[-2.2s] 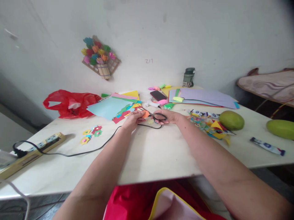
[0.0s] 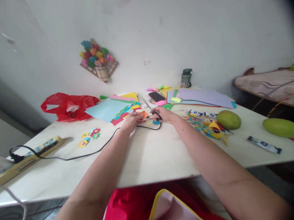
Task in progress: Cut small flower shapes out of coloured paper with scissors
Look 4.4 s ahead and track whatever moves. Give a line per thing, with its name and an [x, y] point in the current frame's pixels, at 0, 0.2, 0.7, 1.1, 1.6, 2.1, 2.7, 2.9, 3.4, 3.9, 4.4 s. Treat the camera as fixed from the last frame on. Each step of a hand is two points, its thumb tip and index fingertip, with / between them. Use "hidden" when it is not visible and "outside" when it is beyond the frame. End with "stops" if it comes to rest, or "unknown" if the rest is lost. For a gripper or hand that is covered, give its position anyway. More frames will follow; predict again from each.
black-handled scissors: [151, 109] [151, 108] [151, 108] [152, 111] [152, 115] stops
right hand: [150, 117]/[151, 114] [149, 116]/[150, 112] [149, 116]/[149, 110] [148, 116]/[151, 115] [150, 119]/[154, 120] stops

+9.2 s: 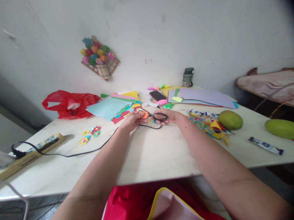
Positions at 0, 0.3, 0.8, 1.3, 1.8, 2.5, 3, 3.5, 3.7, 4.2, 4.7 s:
black-handled scissors: [153, 116] [154, 116] [154, 116] [153, 116] [153, 115] [152, 115] [154, 112] [154, 107] [153, 107] [152, 107] [153, 111]
right hand: [152, 118]/[154, 120] [152, 117]/[153, 119] [152, 118]/[154, 119] [152, 117]/[154, 119] [152, 117]/[155, 119] [150, 118]/[154, 119] [151, 117]/[154, 116] [150, 115]/[152, 110] [149, 116]/[151, 110] [149, 115]/[150, 109] [150, 116]/[153, 116]

